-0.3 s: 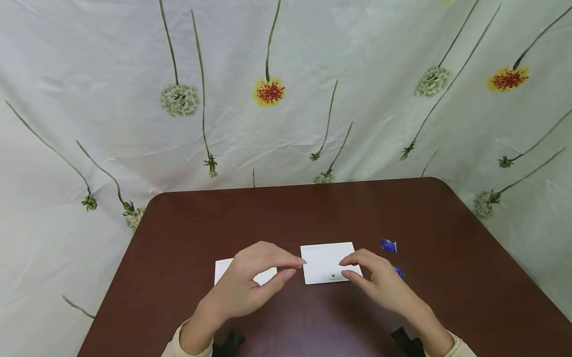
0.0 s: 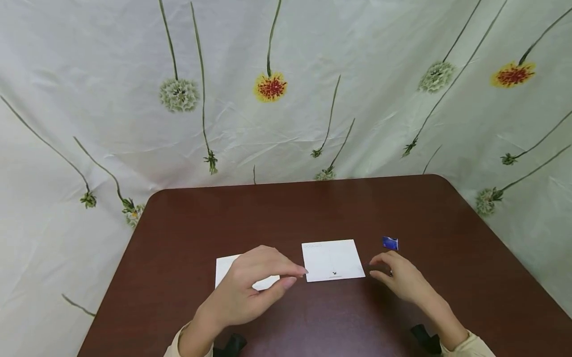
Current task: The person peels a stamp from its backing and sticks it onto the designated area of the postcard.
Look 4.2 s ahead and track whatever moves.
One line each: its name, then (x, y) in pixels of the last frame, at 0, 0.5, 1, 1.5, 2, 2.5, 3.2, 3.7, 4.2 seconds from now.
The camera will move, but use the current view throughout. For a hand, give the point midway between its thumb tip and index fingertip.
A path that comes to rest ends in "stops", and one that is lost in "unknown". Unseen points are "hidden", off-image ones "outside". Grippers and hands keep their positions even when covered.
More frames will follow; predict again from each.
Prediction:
blue postage stamp: (400, 270) (396, 269) (399, 279) (401, 273) (382, 252) (343, 249) (311, 238) (303, 223) (304, 224)
left hand: (286, 277) (286, 280) (289, 278) (290, 274) (295, 269) (312, 250) (299, 238) (288, 229) (292, 231)
right hand: (359, 268) (379, 269) (388, 275) (388, 267) (370, 242) (329, 242) (300, 233) (289, 233) (295, 229)

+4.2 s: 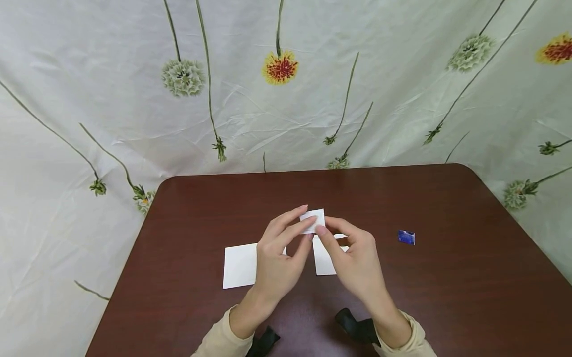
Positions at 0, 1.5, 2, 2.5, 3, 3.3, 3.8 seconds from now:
right hand: (304, 223) (302, 232) (303, 234) (302, 235) (303, 231) stops

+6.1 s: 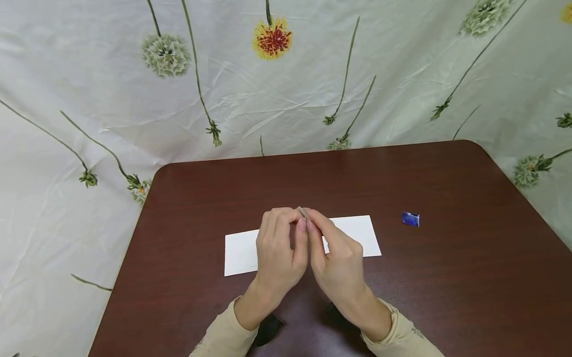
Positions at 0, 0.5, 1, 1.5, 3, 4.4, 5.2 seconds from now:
small white stamp backing paper: (302, 213) (304, 214) (305, 215) (306, 215) (303, 218) (303, 224) (303, 228)

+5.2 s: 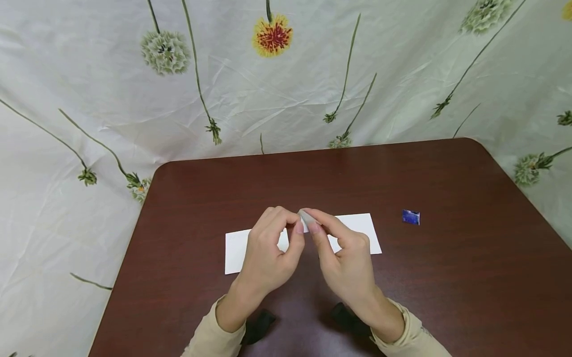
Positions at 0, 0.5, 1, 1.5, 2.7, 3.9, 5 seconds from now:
blue postage stamp: (307, 219) (312, 221) (315, 222) (332, 210) (333, 207) (327, 208) (300, 211)
small white stamp backing paper: (304, 226) (305, 230) (305, 232) (305, 230) (190, 179) hidden (185, 210)
left hand: (289, 228) (288, 231) (288, 234) (285, 233) (184, 188) (214, 184) (292, 222)
right hand: (295, 218) (301, 217) (305, 215) (325, 203) (328, 201) (319, 203) (286, 223)

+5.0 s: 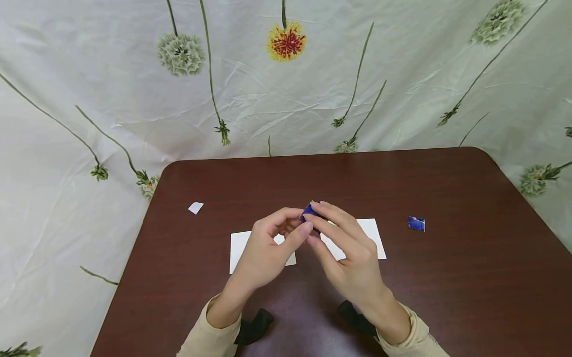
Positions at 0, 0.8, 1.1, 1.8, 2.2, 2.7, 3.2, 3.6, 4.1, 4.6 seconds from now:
blue postage stamp: (309, 213) (315, 221) (316, 225) (304, 231) (296, 241) (295, 230) (286, 234) stops
left hand: (301, 223) (298, 227) (297, 228) (293, 221) (282, 232) (266, 253) (267, 257) (268, 258) stops
right hand: (297, 225) (302, 220) (299, 221) (295, 230) (287, 239) (285, 230) (275, 229) stops

